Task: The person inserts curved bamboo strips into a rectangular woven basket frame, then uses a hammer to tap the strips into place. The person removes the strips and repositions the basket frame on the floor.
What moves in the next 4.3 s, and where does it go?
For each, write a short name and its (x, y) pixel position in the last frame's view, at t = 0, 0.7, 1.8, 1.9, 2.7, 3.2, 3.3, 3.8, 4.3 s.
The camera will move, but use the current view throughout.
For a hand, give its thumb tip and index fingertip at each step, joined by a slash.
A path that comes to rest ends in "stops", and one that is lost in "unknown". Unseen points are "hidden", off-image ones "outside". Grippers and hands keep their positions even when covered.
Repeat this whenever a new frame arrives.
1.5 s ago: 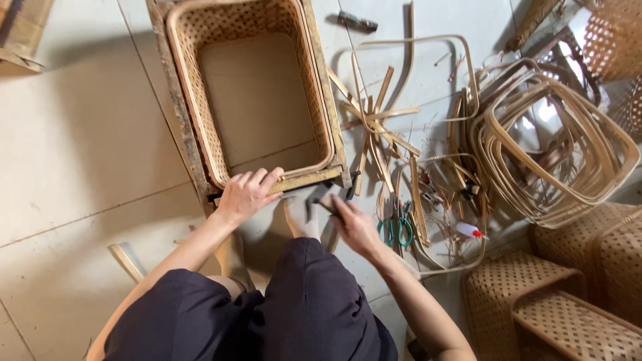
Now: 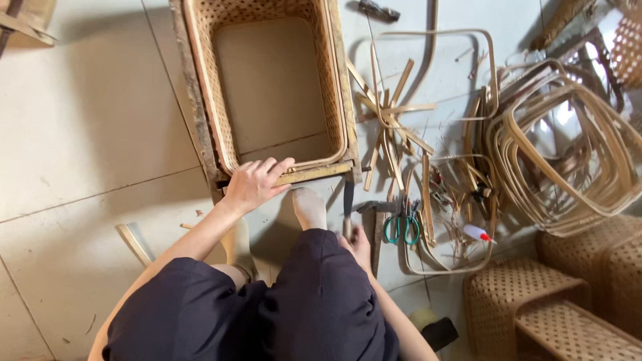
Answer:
dark-bladed knife: (348, 211) (353, 12) (350, 16) (359, 59) (356, 91) (378, 171) stops
right hand: (341, 235)/(354, 218) (363, 36)/(364, 13) (359, 43)/(358, 26) (369, 77)/(366, 58) (380, 123)/(363, 91) (393, 186)/(387, 167) (394, 187)/(388, 169) (392, 180)/(390, 166) (393, 178)/(389, 166)

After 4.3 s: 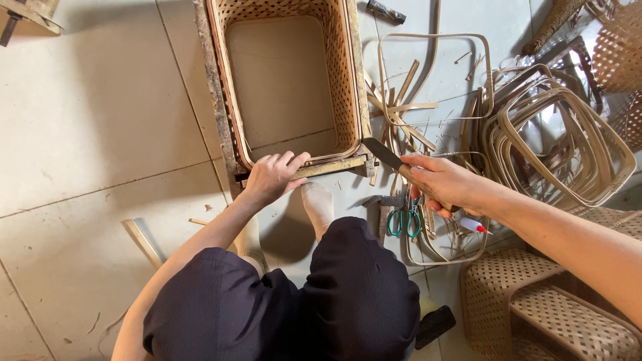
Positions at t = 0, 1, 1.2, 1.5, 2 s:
left hand: (305, 182)/(306, 154) (307, 170)/(304, 163) stops
right hand: (410, 169)/(403, 159) (433, 178)/(401, 160) (434, 167)/(388, 157) (435, 167)/(390, 155) (401, 172)/(386, 162)

